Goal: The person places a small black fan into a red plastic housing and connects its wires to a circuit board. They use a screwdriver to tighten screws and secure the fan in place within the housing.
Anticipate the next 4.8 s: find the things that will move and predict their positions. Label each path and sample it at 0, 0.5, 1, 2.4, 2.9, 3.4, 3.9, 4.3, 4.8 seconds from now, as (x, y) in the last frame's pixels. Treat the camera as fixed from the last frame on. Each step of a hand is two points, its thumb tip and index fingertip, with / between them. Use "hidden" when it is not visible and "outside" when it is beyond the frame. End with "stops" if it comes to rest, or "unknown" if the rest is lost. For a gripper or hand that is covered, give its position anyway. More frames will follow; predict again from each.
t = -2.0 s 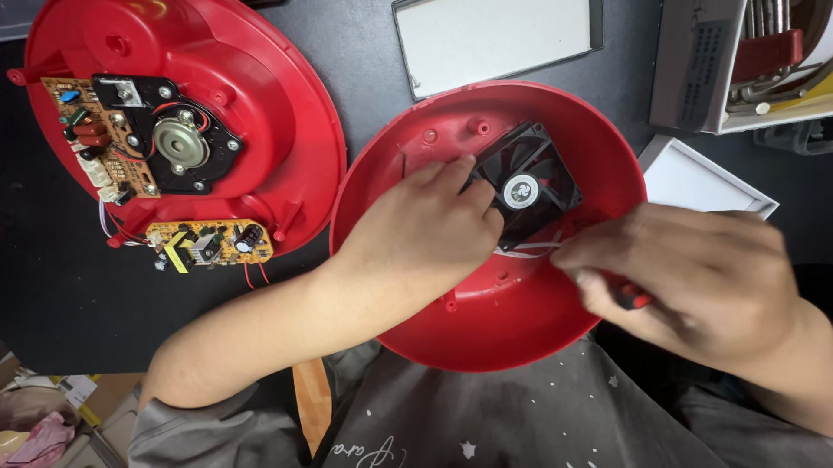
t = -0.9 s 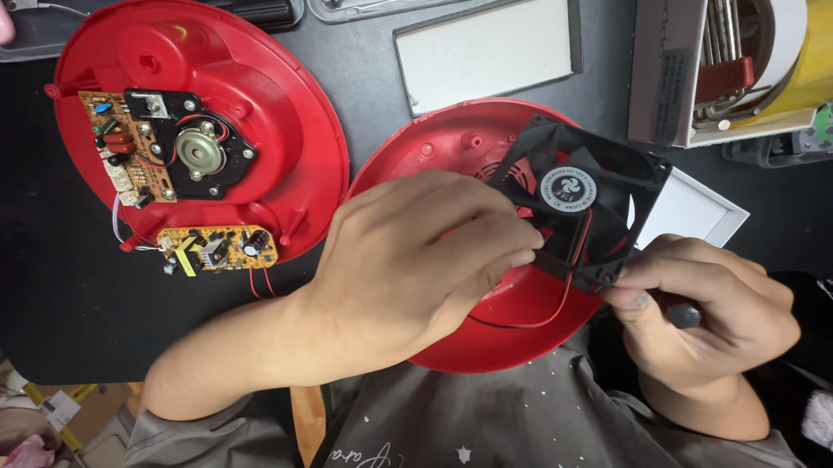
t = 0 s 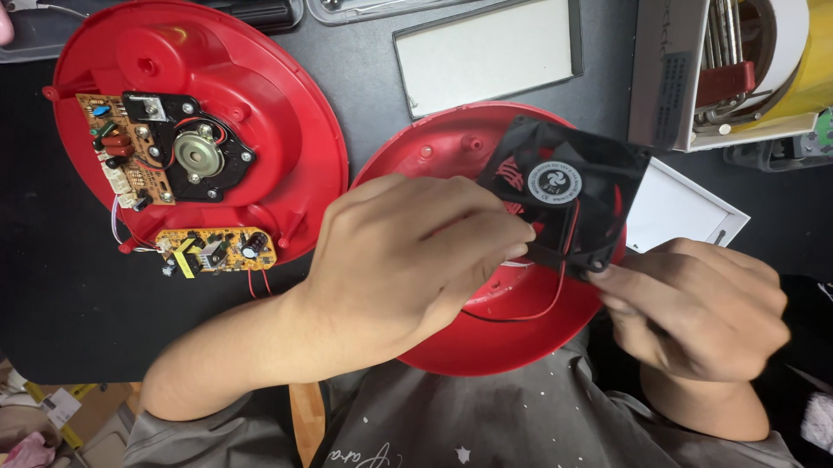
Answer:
small black fan: (560, 192) (547, 203) (514, 214) (512, 204) (510, 197) (512, 200) (505, 196) stops
red and black screwdriver: (665, 306) (660, 299) (737, 249) (666, 253) (683, 257) (692, 272) (693, 334) (578, 286) (566, 283)
left hand: (500, 226)/(517, 236) (476, 214)/(484, 238) (465, 221)/(450, 249) (446, 218)/(453, 238) (445, 219)/(451, 236) (449, 215)/(457, 231) stops
right hand: (605, 291)/(601, 272) (603, 270)/(617, 259) (568, 226)/(542, 245) (676, 284)/(669, 271) (726, 278)/(720, 285) (725, 289)/(705, 288) (732, 389)/(690, 295) (574, 316)/(613, 303) (562, 313)/(597, 299)

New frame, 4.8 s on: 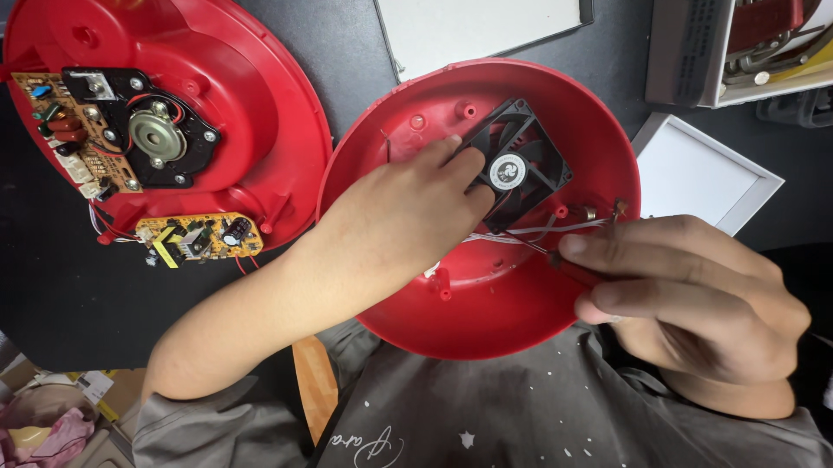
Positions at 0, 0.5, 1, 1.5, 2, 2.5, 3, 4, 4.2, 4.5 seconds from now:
red and black screwdriver: (575, 269) (566, 270) (531, 258) (503, 246) (550, 264) (535, 254) (530, 255) (692, 323) (665, 263) (610, 238)
left hand: (444, 198)/(453, 208) (443, 201)/(455, 211) (443, 199)/(452, 210) (441, 199)/(451, 210) (441, 197)/(452, 209) (437, 201)/(449, 211) (439, 199)/(448, 209) (426, 192)/(448, 208) (441, 193)/(450, 206) (447, 194)/(456, 205)
right hand: (571, 302)/(611, 287) (574, 304)/(599, 292) (568, 319)/(569, 301) (559, 322)/(541, 301) (583, 291)/(577, 290) (597, 306)/(596, 308) (590, 319)/(596, 315) (539, 388)/(534, 370) (535, 265)/(494, 259) (477, 242)/(481, 261)

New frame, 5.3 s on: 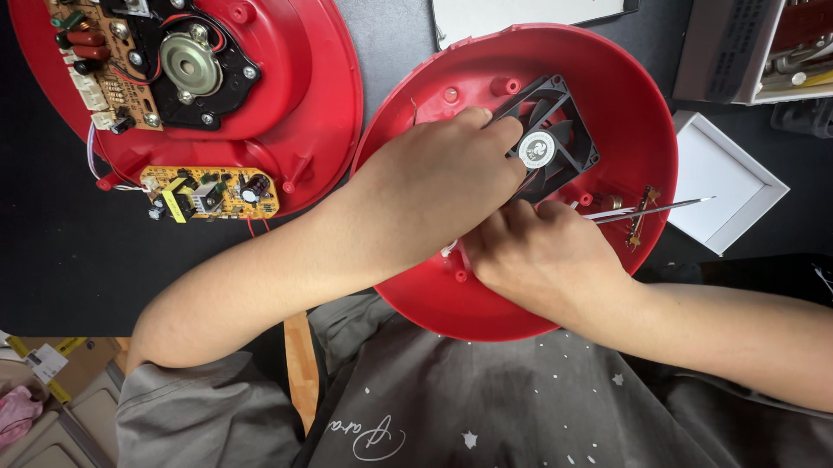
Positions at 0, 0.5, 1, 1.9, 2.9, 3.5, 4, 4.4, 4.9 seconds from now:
red and black screwdriver: (638, 213) (651, 213) (655, 215) (778, 225) hidden (705, 228) hidden hidden hidden
right hand: (508, 217)/(504, 239) (530, 217)/(519, 248) (531, 216)/(521, 246) (581, 208)/(601, 225) (589, 211)/(580, 198) (646, 168)/(643, 174) (575, 214)/(564, 202) (568, 199)/(562, 184) (570, 204)/(557, 190)

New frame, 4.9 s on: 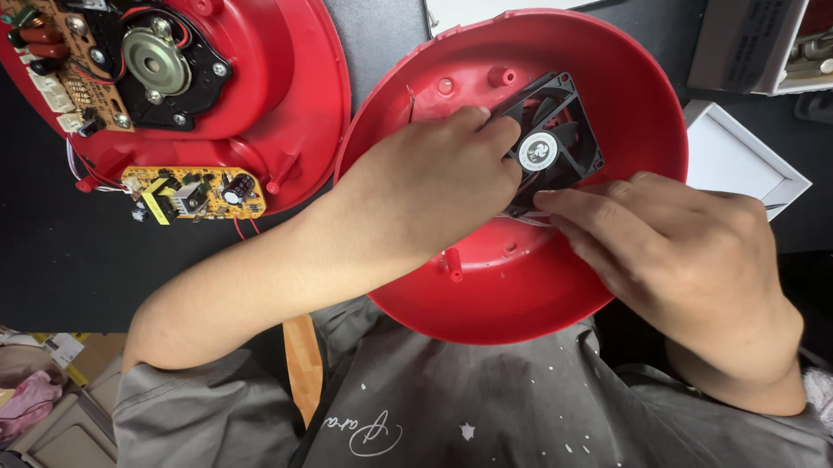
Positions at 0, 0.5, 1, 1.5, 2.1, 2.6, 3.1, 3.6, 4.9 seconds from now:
left hand: (469, 170)/(474, 187) (460, 161)/(471, 185) (461, 164)/(476, 187) (473, 162)/(480, 187) (481, 165)/(482, 184) (477, 165)/(478, 189) (477, 165)/(477, 188) (475, 163)/(476, 186) (489, 156)/(499, 172)
right hand: (564, 208)/(550, 192) (619, 186)/(617, 163) (647, 172)/(659, 145) (582, 197)/(577, 180) (566, 204)/(530, 212) (575, 201)/(532, 206) (558, 191)/(540, 198) (561, 194)/(541, 204) (555, 242)/(576, 231)

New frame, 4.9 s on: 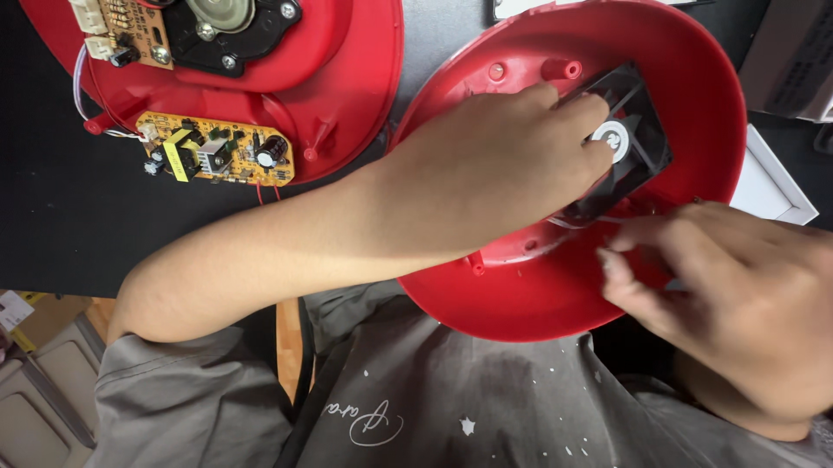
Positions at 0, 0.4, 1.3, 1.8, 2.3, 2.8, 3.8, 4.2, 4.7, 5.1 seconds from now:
small black fan: (608, 142) (691, 161) (696, 147) (689, 148) (612, 145) (613, 151) (593, 146) (598, 158) (599, 153) (569, 149)
red and black screwdriver: hidden (742, 287) (769, 296) (787, 302) (803, 303) (817, 304) (787, 300) (783, 305) (770, 286) (760, 288)
red bowl-shaped plastic housing: (568, 169) (568, 169) (568, 169) (568, 169) (568, 169) (568, 169) (568, 169) (558, 190) stops
left hand: (547, 153)/(555, 171) (575, 183)/(611, 182) (614, 167)/(609, 174) (605, 169)/(603, 179) (528, 158)/(545, 177) (550, 157)/(542, 188) (524, 156)/(529, 186) (539, 152)/(530, 189) (541, 157)/(547, 173) (605, 136)/(636, 111)
right hand: (605, 248)/(627, 239) (659, 273)/(684, 260) (697, 231)/(706, 221) (715, 252)/(718, 231) (629, 261)/(617, 232) (615, 258)/(582, 227) (615, 268)/(562, 218) (601, 264)/(555, 224) (585, 250)/(551, 224) (618, 271)/(601, 300)

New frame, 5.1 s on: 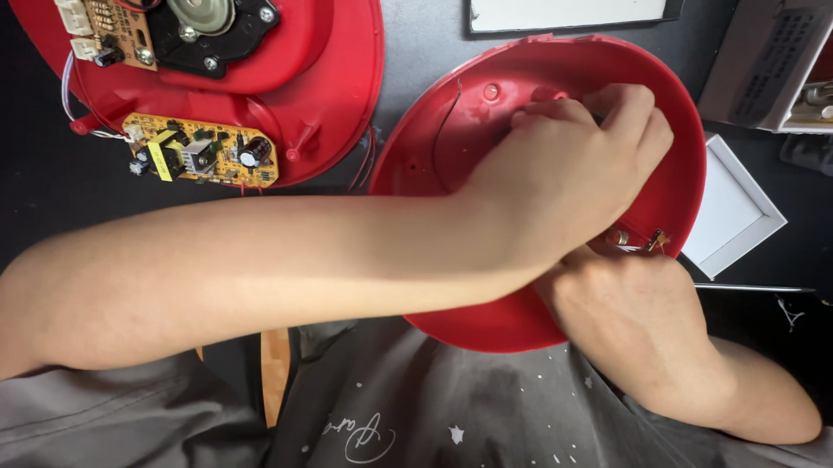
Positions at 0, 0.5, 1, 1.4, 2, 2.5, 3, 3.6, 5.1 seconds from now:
small black fan: (550, 151) (520, 147) (521, 154) (519, 152) (520, 153) (609, 205) (608, 207) hidden hidden
red and black screwdriver: (735, 287) (741, 301) (743, 304) (751, 303) (747, 292) (752, 293) (752, 291) (750, 289) (755, 294)
left hand: (585, 139)/(614, 115) (602, 145)/(616, 115) (600, 154)/(610, 132) (603, 145)/(604, 134) (602, 147)/(611, 125) (544, 172)/(611, 124) (553, 173)/(584, 155) (565, 170)/(596, 158) (583, 141)/(561, 152)
right hand: (602, 272)/(585, 301) (612, 288)/(596, 321) (612, 290)/(596, 325) (609, 292)/(595, 321) (606, 279)/(595, 314) (591, 258)/(573, 275) (590, 260)/(570, 269) (587, 257)/(570, 269) (602, 257)/(571, 257)

